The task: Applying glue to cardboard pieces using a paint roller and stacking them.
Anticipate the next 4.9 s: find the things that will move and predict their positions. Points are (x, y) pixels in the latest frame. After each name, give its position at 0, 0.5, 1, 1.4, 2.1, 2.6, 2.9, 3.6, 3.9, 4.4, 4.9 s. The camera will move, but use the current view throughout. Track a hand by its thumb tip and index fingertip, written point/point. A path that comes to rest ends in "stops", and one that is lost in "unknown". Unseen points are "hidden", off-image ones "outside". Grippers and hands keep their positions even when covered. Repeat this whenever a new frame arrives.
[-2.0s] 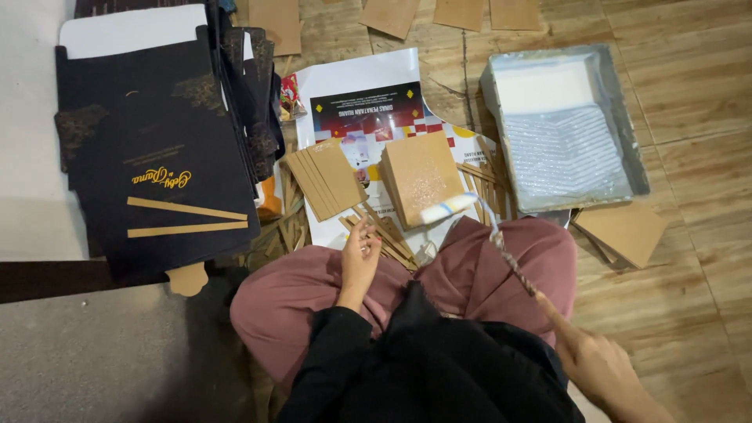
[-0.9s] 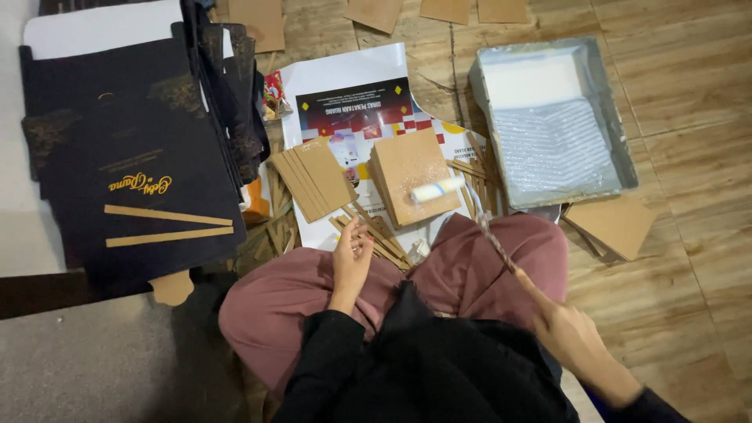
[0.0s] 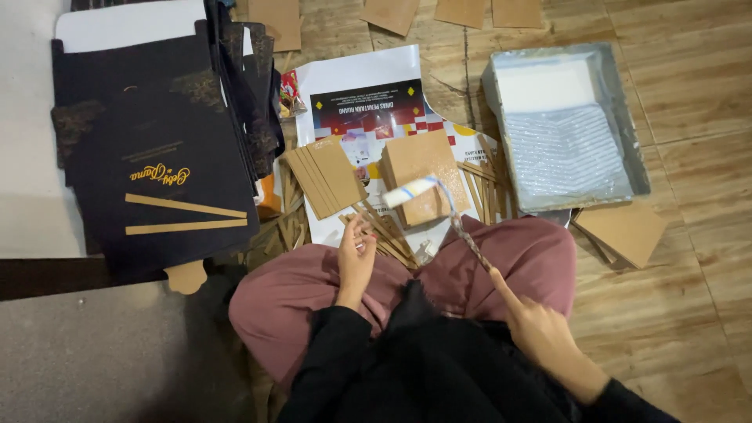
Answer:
paint roller with blue handle: (466, 239) (476, 253) (438, 180) (473, 250) (475, 176) (586, 172) stops
brown cardboard sheet: (427, 175) (427, 175) (427, 175) (427, 175) (427, 175) (427, 175) (427, 175) (428, 177) (429, 183) (429, 185) outside
left hand: (370, 235)/(361, 216) (366, 235)/(357, 216) (362, 239)/(347, 217) (359, 234)/(350, 216) (360, 235)/(351, 218) (384, 236)/(378, 216) (410, 238)/(396, 214) (418, 235)/(402, 209) (401, 234)/(398, 215) (393, 244)/(392, 226) (385, 246)/(381, 230)
right hand: (515, 319)/(497, 274) (535, 341)/(514, 293) (480, 249)/(466, 216) (529, 338)/(510, 291) (516, 232)/(504, 196) (590, 211)/(595, 201) (557, 205)/(557, 187) (473, 207)/(465, 197) (472, 220)/(470, 205) (471, 226)/(470, 217) (421, 8)/(424, 5)

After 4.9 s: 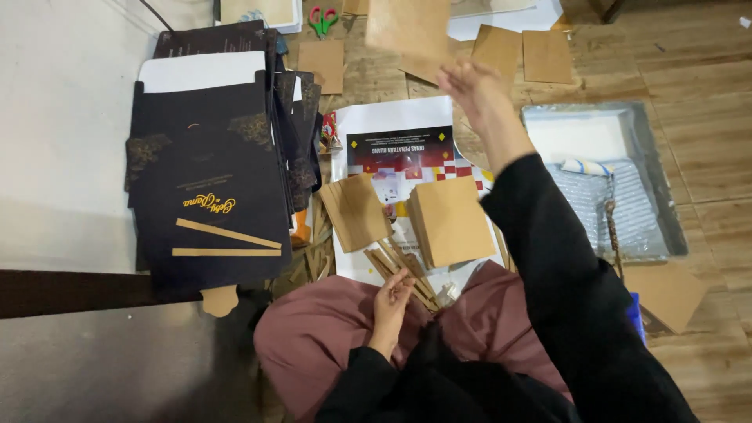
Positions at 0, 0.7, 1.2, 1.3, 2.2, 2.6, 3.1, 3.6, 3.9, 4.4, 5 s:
paint roller with blue handle: (612, 226) (612, 226) (611, 230) (611, 229) (610, 236) (618, 251) (618, 240) (614, 241) (599, 241) (686, 293) (660, 231)
brown cardboard sheet: (408, 21) (387, 74) stops
left hand: (409, 286)/(405, 270) (409, 288)/(409, 272) (414, 291)/(417, 279) (416, 292)/(421, 285) (431, 301)/(432, 303) (414, 286)/(425, 306) (418, 290)/(424, 289) stops
right hand: (459, 72)/(463, 68) (549, 220)/(542, 206) (619, 294)/(643, 285) (614, 298)/(637, 287) (620, 282)/(618, 269) (636, 296)/(625, 270) (638, 290)/(628, 260) (638, 291)/(624, 260) (608, 291)/(613, 258) (729, 355)/(711, 323) (693, 278)/(671, 251)

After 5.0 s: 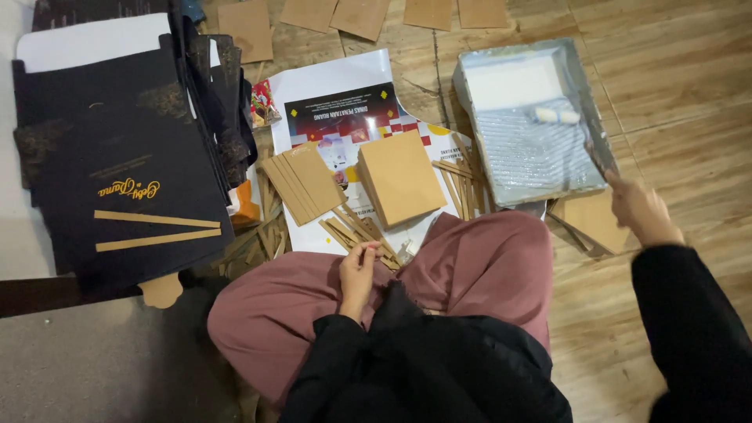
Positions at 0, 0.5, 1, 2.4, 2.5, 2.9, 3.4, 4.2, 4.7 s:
paint roller with blue handle: (595, 159) (546, 205) (455, 225) (460, 250) (463, 254) (438, 227) (474, 241) (479, 248) (447, 180)
right hand: (624, 197)/(605, 175) (576, 271)/(567, 238) (496, 293)/(477, 246) (510, 330)/(487, 279) (511, 330)/(490, 282) (494, 301)/(465, 256) (527, 316)/(501, 266) (525, 320)/(503, 278) (481, 235)/(465, 202)

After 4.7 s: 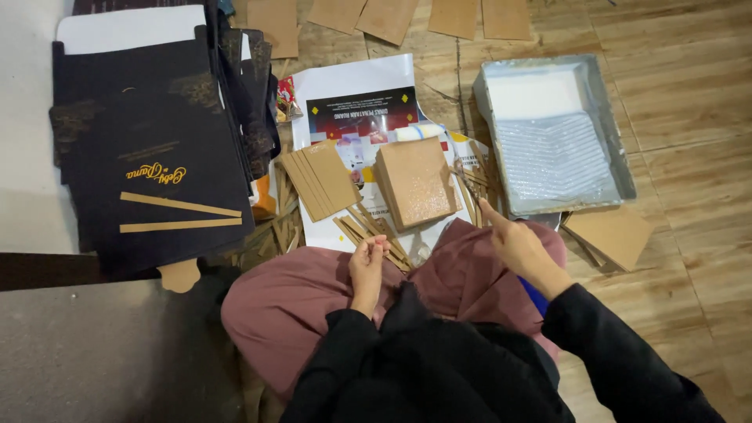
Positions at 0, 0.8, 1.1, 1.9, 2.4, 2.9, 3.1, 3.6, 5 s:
paint roller with blue handle: (466, 182) (481, 262) (448, 208) (524, 225) (563, 193) stops
left hand: (378, 245)/(384, 238) (379, 243)/(387, 239) (378, 245)/(385, 240) (380, 247)/(384, 239) (379, 247)/(384, 240) (385, 247)/(388, 240) (392, 248)/(391, 243) (381, 244)/(389, 240) (403, 244)/(400, 245)
right hand: (497, 239)/(482, 206) (525, 342)/(508, 296) (488, 275)/(471, 232) (557, 305)/(556, 263) (564, 227)/(585, 205) (511, 192)/(475, 178) (521, 207)/(490, 194) (521, 202)/(486, 191) (507, 202)/(471, 196)

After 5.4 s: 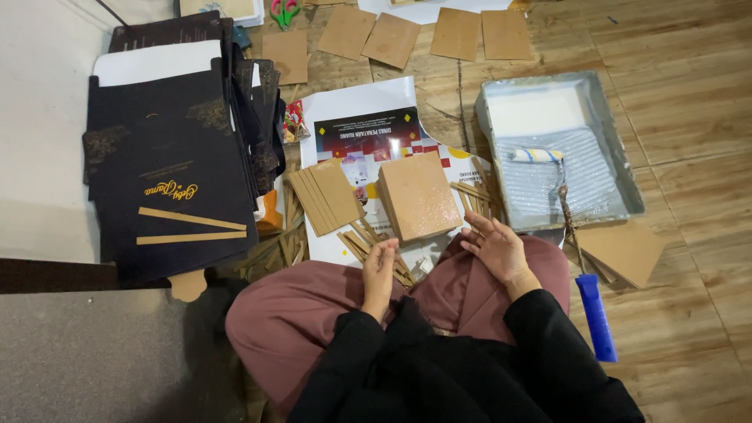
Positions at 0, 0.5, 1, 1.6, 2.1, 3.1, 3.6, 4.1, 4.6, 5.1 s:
left hand: (389, 246)/(396, 241) (402, 241)/(397, 227) (405, 248)/(399, 232) (414, 257)/(401, 238) (398, 254)/(396, 246) (403, 255)/(402, 245) (397, 252)/(400, 245) stops
right hand: (496, 220)/(469, 212) (485, 225)/(464, 214) (481, 225)/(463, 216) (477, 230)/(463, 220) (483, 227)/(462, 226) (485, 227)/(462, 222) stops

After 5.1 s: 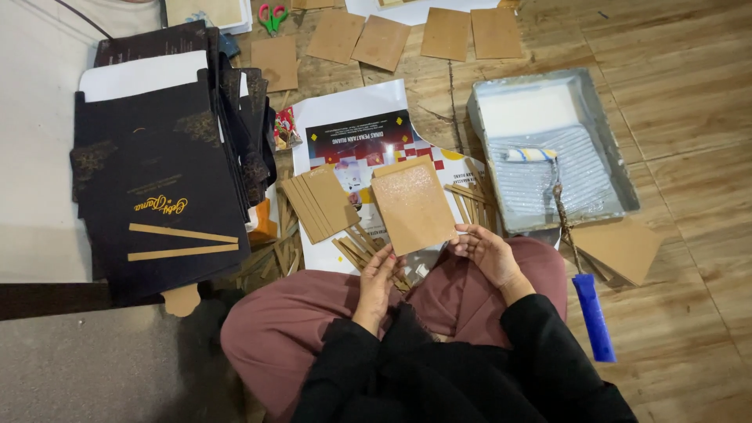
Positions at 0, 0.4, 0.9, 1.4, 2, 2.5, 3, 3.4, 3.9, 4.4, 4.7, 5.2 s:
left hand: (393, 257)/(393, 245) (395, 259)/(390, 242) (394, 264)/(390, 248) (392, 265)/(388, 250) (392, 265)/(387, 249) (391, 265)/(386, 252) (394, 265)/(388, 250) (395, 267)/(391, 251) (395, 268)/(392, 253) (394, 271)/(391, 254) (391, 273)/(388, 257) (387, 269)/(384, 255)
right hand: (482, 228)/(456, 225) (482, 228)/(456, 226) (481, 229)/(457, 223) (479, 231)/(458, 224) (487, 218)/(500, 198) outside/(723, 90) (463, 186)/(478, 149) (465, 238)/(458, 236) (468, 248)/(459, 244) (468, 252)/(461, 245) (463, 255)/(457, 246) (454, 257)/(450, 248)

